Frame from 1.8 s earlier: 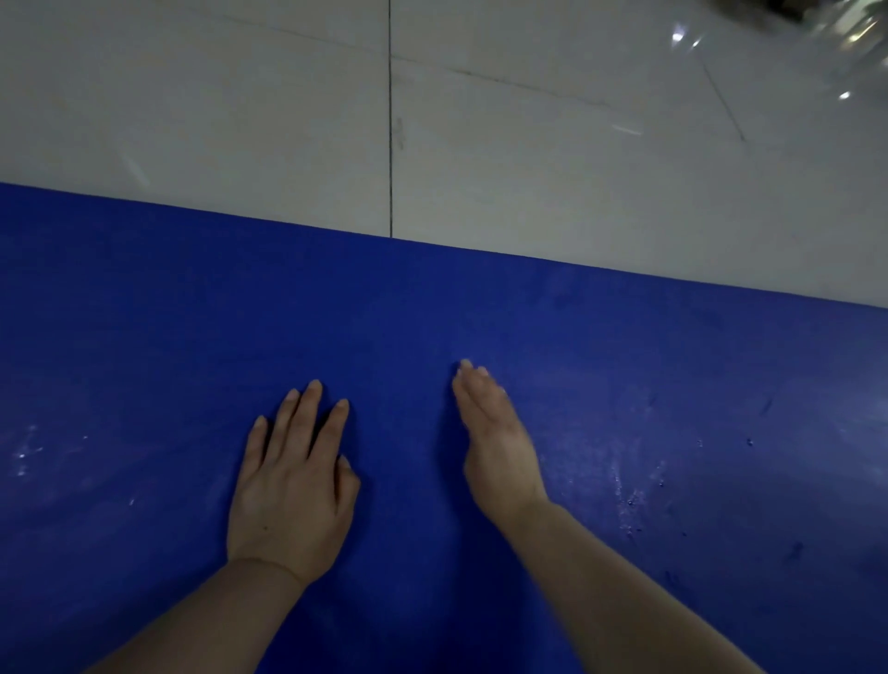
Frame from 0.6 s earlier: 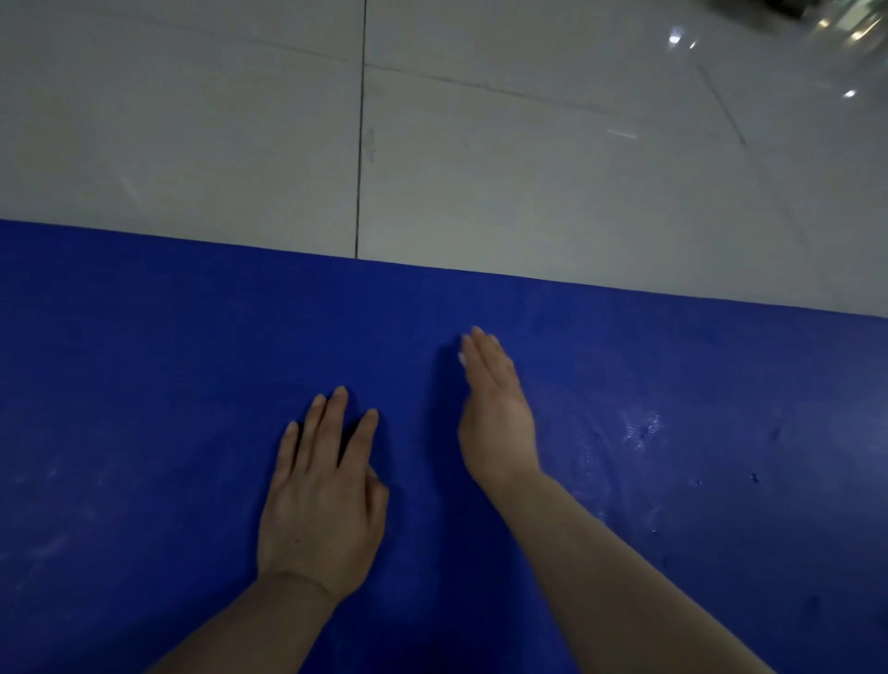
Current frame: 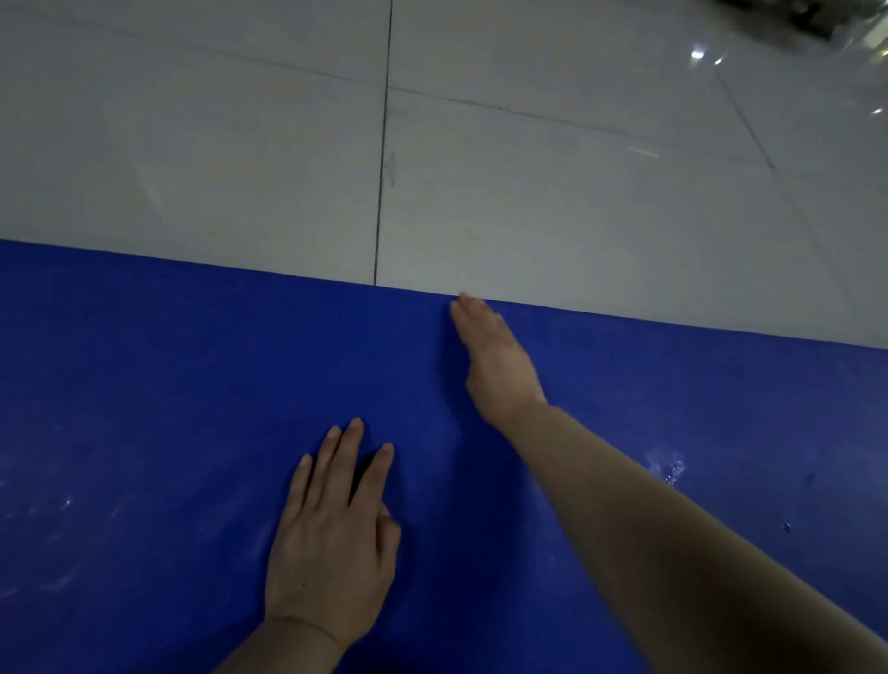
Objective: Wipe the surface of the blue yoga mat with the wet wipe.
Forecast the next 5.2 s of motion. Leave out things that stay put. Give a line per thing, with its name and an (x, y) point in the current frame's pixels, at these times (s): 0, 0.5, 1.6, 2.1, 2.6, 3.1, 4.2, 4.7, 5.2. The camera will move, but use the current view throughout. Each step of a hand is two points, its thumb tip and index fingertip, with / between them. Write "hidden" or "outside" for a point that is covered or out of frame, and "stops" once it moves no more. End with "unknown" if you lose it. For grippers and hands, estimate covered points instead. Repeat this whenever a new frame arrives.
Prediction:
small white wet wipe: hidden hidden hidden (457, 445) (466, 449) hidden (500, 502) (530, 526) (589, 525)
left hand: (378, 507)/(377, 454) (377, 502)/(377, 452) (378, 494)/(377, 450) (378, 497)/(379, 443) (370, 588)/(377, 518) (368, 585)/(379, 519) (366, 580)/(380, 516) (368, 578)/(381, 510) (382, 668)/(398, 591)
right hand: (487, 353)/(461, 289) (540, 370)/(506, 311) (528, 484)/(510, 410) (478, 535)/(454, 460) (490, 524)/(467, 452) (567, 507)/(571, 433) (548, 611)/(505, 516) (577, 640)/(536, 531) (601, 606)/(598, 515)

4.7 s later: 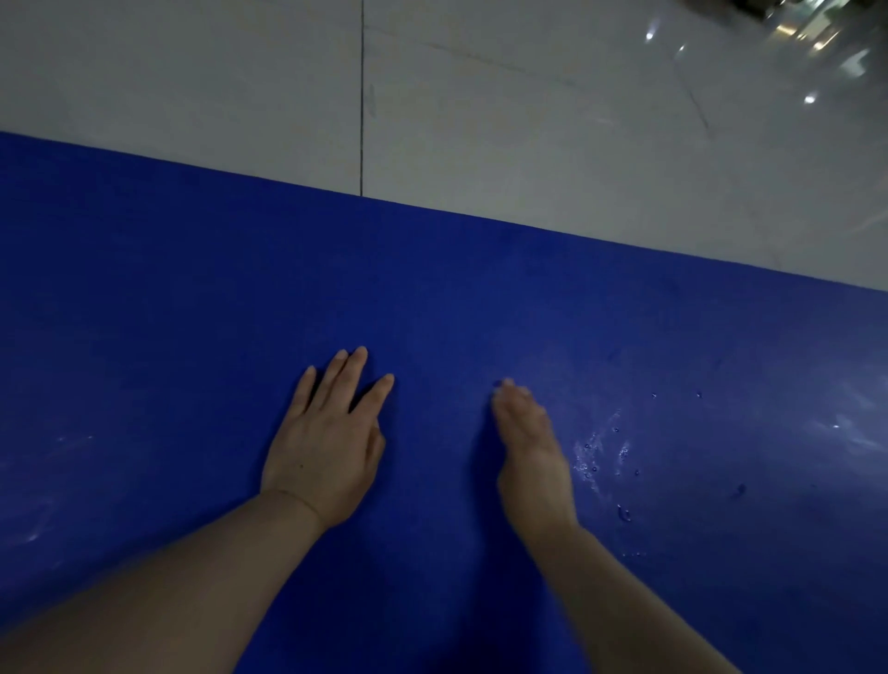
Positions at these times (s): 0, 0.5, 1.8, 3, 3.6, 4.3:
small white wet wipe: (499, 388) (547, 386) (601, 440) hidden hidden (648, 615)
left hand: (370, 418)/(376, 375) (385, 478)/(393, 435) (385, 477)/(392, 431) (382, 552)/(383, 489) (369, 635)/(374, 567) (373, 642)/(379, 573)
right hand: (537, 469)/(505, 390) (556, 446)/(554, 377) (606, 515)/(598, 434) (596, 546)/(604, 490) (495, 651)/(503, 564) outside/(650, 625)

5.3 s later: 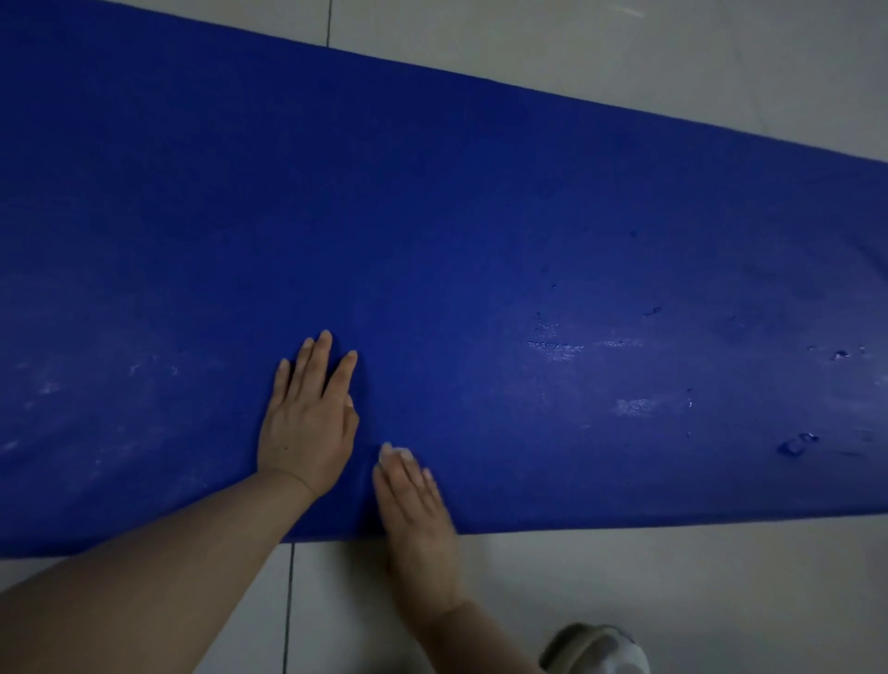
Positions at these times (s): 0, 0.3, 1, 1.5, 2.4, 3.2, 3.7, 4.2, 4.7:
small white wet wipe: (388, 452) (444, 428) (556, 414) (566, 413) (504, 397) hidden hidden hidden hidden
left hand: (341, 400)/(340, 354) (341, 400)/(342, 354) (396, 404)/(404, 357) (402, 404)/(407, 361) (442, 354)/(438, 308) (446, 357)/(435, 319) stops
right hand: (409, 506)/(395, 453) (457, 489)/(444, 433) (553, 492)/(559, 417) (568, 482)/(569, 416) (534, 460)/(509, 400) (568, 390)/(561, 327) (568, 346)/(573, 289) (492, 344)/(486, 291) (514, 300)/(508, 249)

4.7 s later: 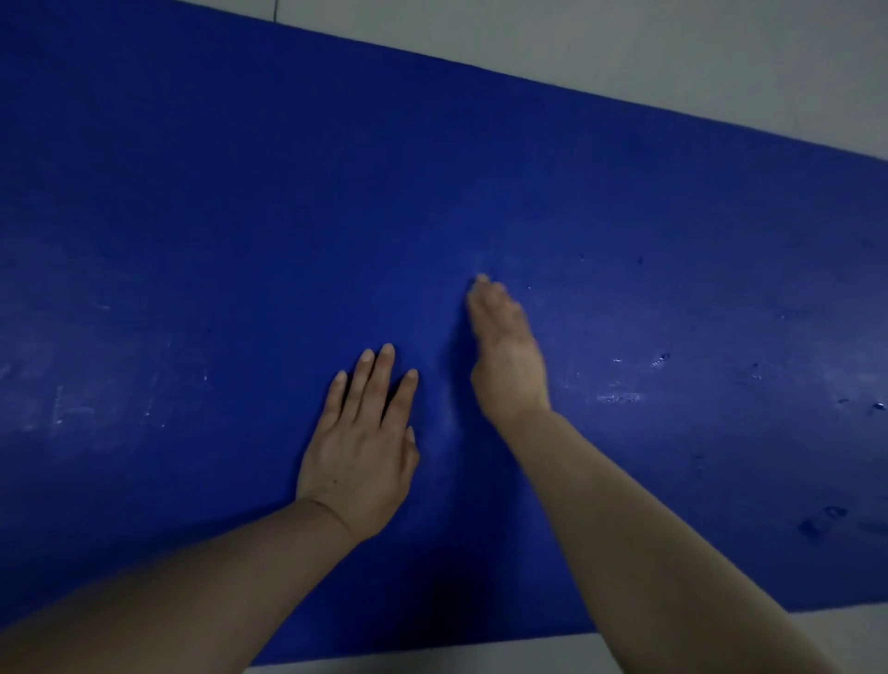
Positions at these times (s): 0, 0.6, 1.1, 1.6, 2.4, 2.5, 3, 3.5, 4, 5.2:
small white wet wipe: hidden (474, 277) (486, 240) (497, 205) hidden hidden hidden hidden (602, 151) hidden
left hand: (404, 424)/(398, 371) (401, 351)/(416, 311) (429, 286)/(425, 251) (427, 287)/(427, 254) (442, 259)/(432, 233) (443, 259)/(434, 232) (443, 258)/(433, 232) (434, 265)/(433, 230) (441, 263)/(442, 238) (457, 191)/(443, 170)
right hand: (493, 343)/(488, 281) (498, 346)/(474, 285) (522, 315)/(498, 256) (528, 271)/(505, 211) (508, 253)/(488, 194) (543, 258)/(520, 200) (618, 279)/(619, 220) (571, 229)/(582, 169) (589, 197)/(605, 143) (600, 131)/(600, 73)

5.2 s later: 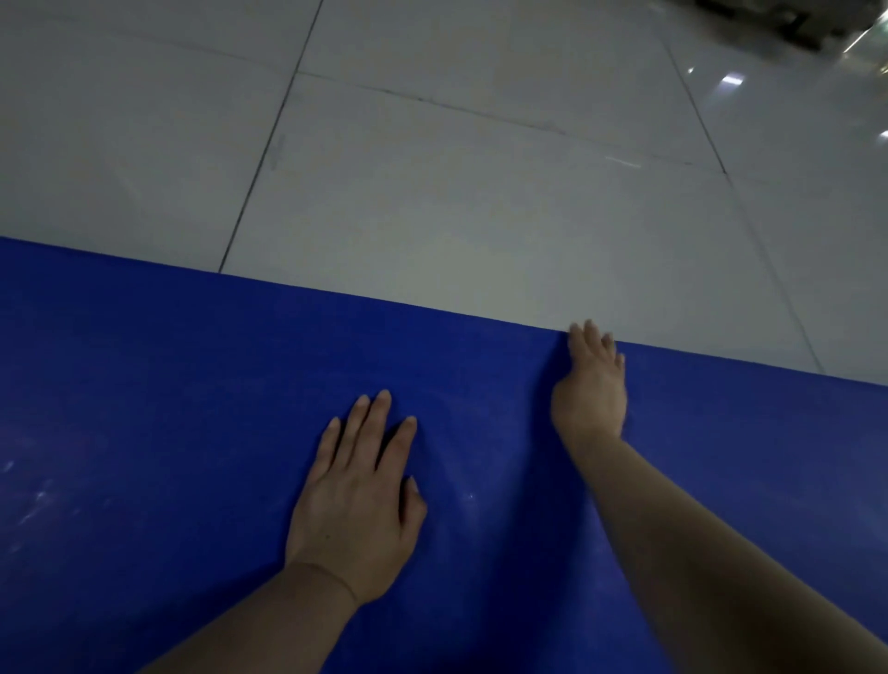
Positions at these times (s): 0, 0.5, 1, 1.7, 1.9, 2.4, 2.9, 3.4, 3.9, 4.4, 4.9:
small white wet wipe: hidden hidden hidden (588, 384) (548, 403) (548, 406) (527, 489) (555, 571) (555, 572) (598, 616) (489, 667)
left hand: (405, 477)/(396, 430) (406, 475)/(396, 427) (405, 474)/(395, 424) (407, 470)/(397, 419) (405, 468)/(397, 419) (431, 658)/(442, 605) (425, 650)/(440, 596) (428, 653)/(442, 598) (369, 673)/(395, 665) outside/(393, 656) (389, 673)/(392, 657)
right hand: (587, 382)/(583, 317) (522, 354)/(514, 293) (508, 398)/(481, 327) (608, 459)/(597, 381) (569, 480)/(550, 407) (571, 467)/(549, 401) (567, 571)/(536, 488) (589, 667)/(552, 567) (594, 662)/(558, 564) outside/(605, 624) outside/(497, 667)

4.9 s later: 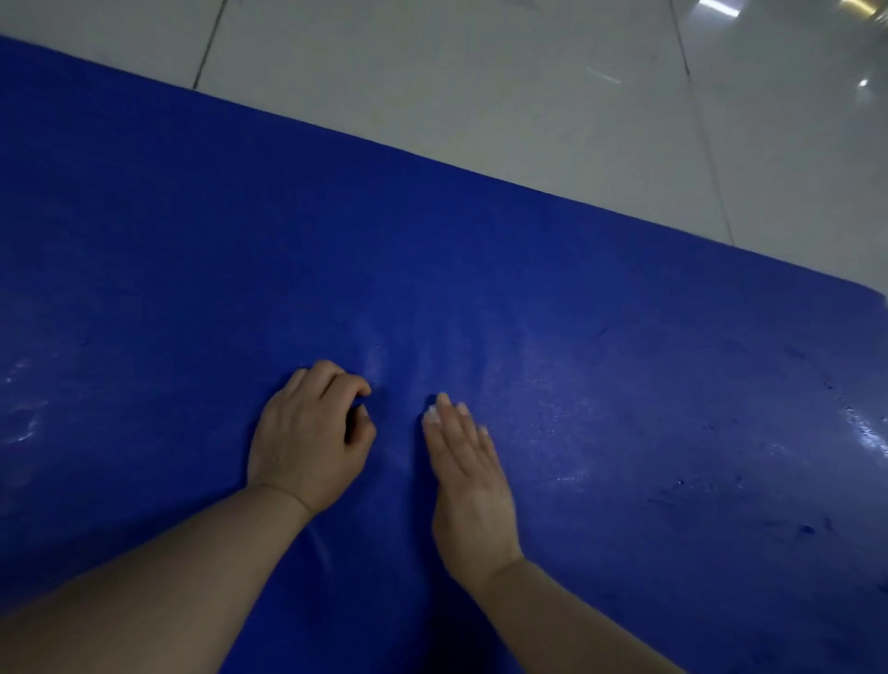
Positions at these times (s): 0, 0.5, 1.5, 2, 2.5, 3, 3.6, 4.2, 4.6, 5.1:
small white wet wipe: (433, 413) (505, 418) (543, 419) (544, 420) (521, 420) (438, 443) (546, 486) (544, 483) (546, 481) (558, 514)
left hand: (355, 414)/(358, 400) (358, 410)/(359, 400) (330, 496)/(337, 449) (337, 496)/(340, 444) (339, 495)/(345, 444) (341, 489)/(347, 446) (340, 483)/(347, 442) (332, 612)/(345, 511) (359, 657)/(369, 547) (367, 663)/(379, 592)
right hand: (467, 480)/(439, 410) (525, 501)/(506, 420) (549, 479)/(550, 409) (549, 476)/(547, 409) (506, 480)/(531, 402) (442, 535)/(442, 441) (535, 556)/(560, 483) (529, 548)/(555, 473) (542, 555)/(541, 470) (557, 579)/(561, 496)

